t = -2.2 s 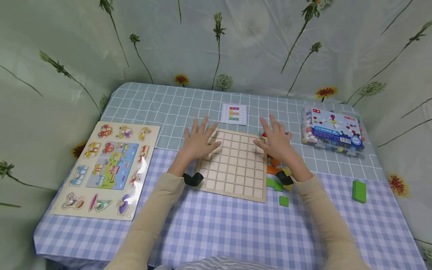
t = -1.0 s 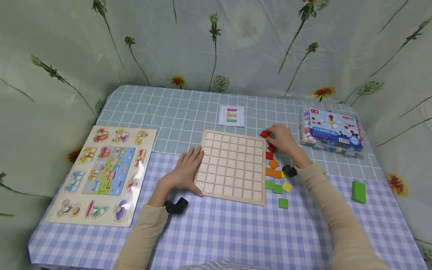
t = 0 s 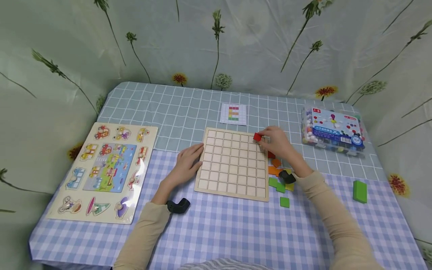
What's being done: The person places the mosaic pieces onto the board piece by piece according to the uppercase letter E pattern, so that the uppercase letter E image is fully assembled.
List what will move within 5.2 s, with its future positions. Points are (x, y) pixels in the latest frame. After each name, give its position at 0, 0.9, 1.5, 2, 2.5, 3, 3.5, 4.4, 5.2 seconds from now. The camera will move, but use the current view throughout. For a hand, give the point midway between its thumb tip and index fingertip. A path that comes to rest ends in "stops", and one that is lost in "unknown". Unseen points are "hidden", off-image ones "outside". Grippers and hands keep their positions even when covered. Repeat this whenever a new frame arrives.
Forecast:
red square tile: (257, 137) (232, 142) (227, 143) stops
red square tile: (273, 147) (273, 147) (273, 147) (273, 147) (273, 146) (273, 146) (273, 146) (253, 144) (237, 145)
right hand: (259, 137) (232, 142) (226, 143) (256, 139) (273, 143) (274, 146) (272, 147) (250, 145) (235, 144)

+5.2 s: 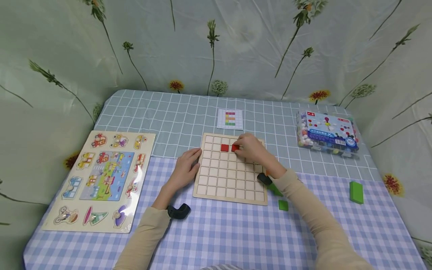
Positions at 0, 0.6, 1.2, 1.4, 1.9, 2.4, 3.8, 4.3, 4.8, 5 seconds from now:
red square tile: (269, 158) (269, 158) (269, 158) (269, 158) (269, 158) (269, 157) (243, 150) stops
right hand: (233, 148) (230, 149) (255, 150) (263, 151) (268, 157) (268, 158) (241, 150) (239, 151) (241, 150) (249, 150)

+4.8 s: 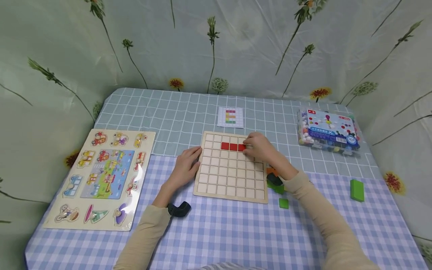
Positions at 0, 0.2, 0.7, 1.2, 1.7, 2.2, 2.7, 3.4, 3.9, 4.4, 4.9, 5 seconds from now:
yellow square tile: (286, 174) (286, 174) (286, 174) (286, 174) (286, 175) (279, 166) (252, 160) (228, 155) (225, 153) stops
right hand: (241, 149) (249, 148) (271, 158) (285, 170) (285, 176) (278, 169) (250, 162) (226, 156) (223, 156) (224, 154) (248, 153) (255, 154)

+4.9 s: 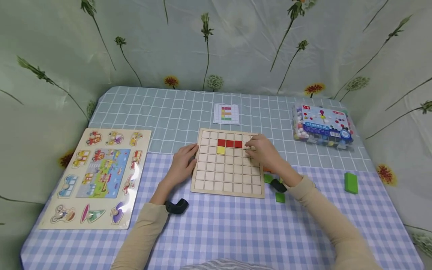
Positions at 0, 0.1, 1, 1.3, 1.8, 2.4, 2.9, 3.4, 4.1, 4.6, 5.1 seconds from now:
orange square tile: (271, 160) (271, 160) (270, 161) (271, 161) (273, 159) (250, 160) (231, 159) (225, 159) (220, 159) stops
right hand: (244, 150) (250, 151) (269, 156) (271, 160) (272, 160) (248, 160) (229, 161) (223, 160) (217, 160) (234, 160) (255, 161)

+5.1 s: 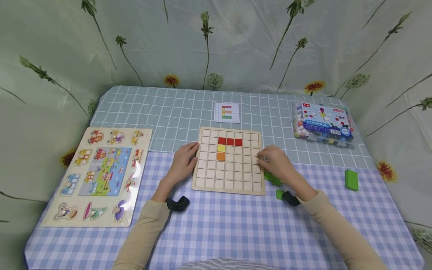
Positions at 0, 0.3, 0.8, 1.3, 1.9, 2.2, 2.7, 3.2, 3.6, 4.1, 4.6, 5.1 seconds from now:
orange square tile: (267, 166) (267, 166) (267, 166) (267, 164) (257, 159) (242, 158) (232, 158) stops
right hand: (255, 159) (262, 161) (264, 165) (265, 165) (254, 159) (240, 159) (230, 159) (227, 158) (230, 157) (255, 158) (272, 164) (274, 170)

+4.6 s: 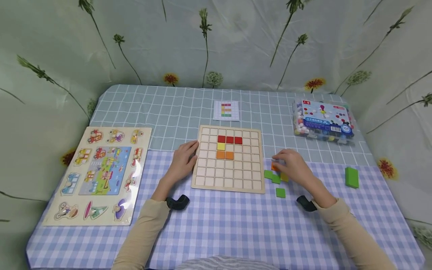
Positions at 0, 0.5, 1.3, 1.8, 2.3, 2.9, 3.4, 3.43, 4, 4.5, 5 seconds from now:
orange square tile: (275, 167) (275, 166) (254, 157) (240, 157) stops
right hand: (272, 162) (274, 168) (252, 158) (238, 157) (237, 156) (241, 157) (264, 162) (265, 163) (283, 171) (283, 177) (283, 174)

